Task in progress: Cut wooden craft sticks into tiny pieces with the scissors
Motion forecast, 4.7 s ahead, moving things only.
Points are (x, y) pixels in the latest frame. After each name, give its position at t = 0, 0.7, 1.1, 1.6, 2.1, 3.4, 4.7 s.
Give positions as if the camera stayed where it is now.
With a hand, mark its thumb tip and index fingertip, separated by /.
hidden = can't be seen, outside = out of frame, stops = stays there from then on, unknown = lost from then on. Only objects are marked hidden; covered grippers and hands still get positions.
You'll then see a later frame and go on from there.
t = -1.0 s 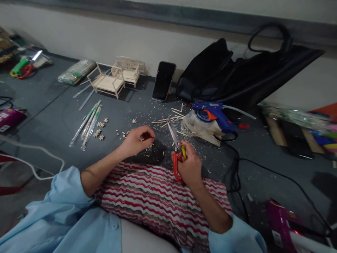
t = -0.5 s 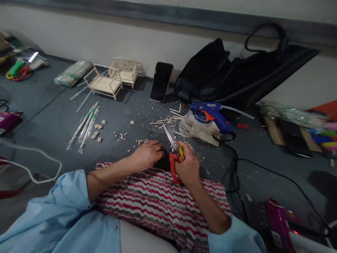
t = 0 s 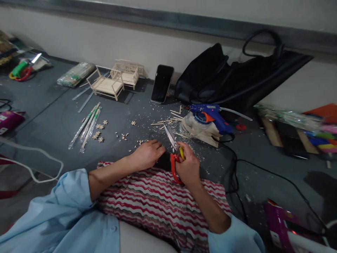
scissors with red and yellow handles: (175, 151) (170, 154) (170, 154) (169, 154) (171, 152) (169, 153) (173, 154)
small wooden stick piece: hidden (152, 139) (151, 139) (154, 144) (158, 142) (155, 145) (157, 137)
left hand: (159, 153)/(163, 152) (157, 142)/(156, 133) (157, 141)/(157, 134) (161, 146)/(159, 146) (159, 142)/(158, 147) (159, 143)/(158, 148) (157, 138)/(156, 137)
right hand: (175, 155)/(175, 143) (170, 160)/(170, 144) (171, 161)/(169, 145) (171, 160)/(170, 143) (174, 158)/(171, 144) (171, 160)/(170, 144) (174, 159)/(171, 145)

